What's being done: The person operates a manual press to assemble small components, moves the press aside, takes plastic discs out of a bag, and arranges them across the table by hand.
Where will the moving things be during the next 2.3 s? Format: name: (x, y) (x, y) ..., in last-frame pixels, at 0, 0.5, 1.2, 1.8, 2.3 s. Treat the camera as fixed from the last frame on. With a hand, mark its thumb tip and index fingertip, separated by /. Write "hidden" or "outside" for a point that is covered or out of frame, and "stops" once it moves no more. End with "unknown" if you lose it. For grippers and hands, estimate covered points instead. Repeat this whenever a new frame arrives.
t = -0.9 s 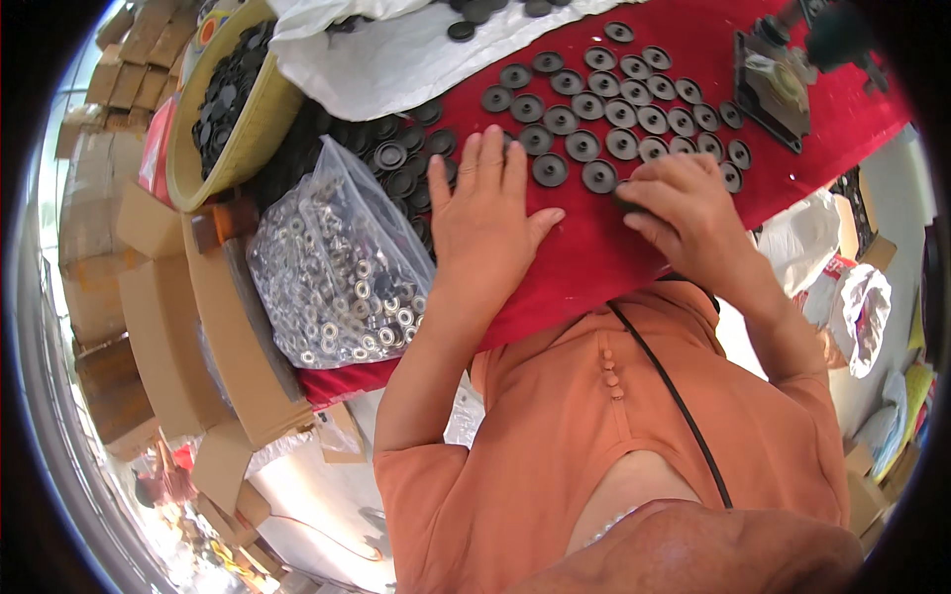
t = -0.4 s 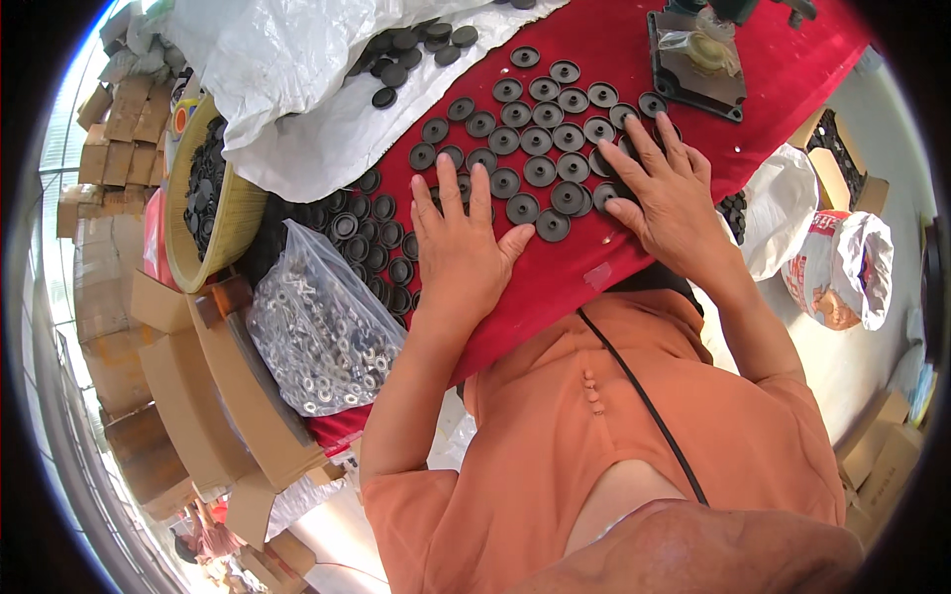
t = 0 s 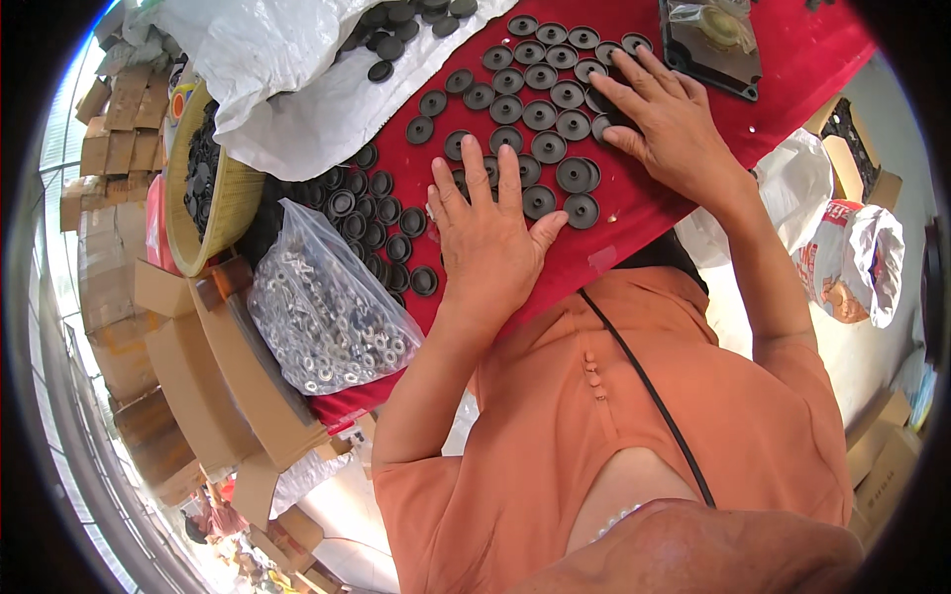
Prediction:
black plastic disc: (574, 175) (588, 177) (692, 160) (690, 152) (666, 123)
black plastic disc: (421, 131) (421, 131) (421, 131) (439, 127) (455, 123)
black plastic disc: (462, 184) (474, 194) (491, 209) stops
right hand: (608, 130)/(599, 78) (597, 197)/(594, 158) (675, 160)/(676, 128) (686, 168)/(685, 126) (663, 136)/(665, 102)

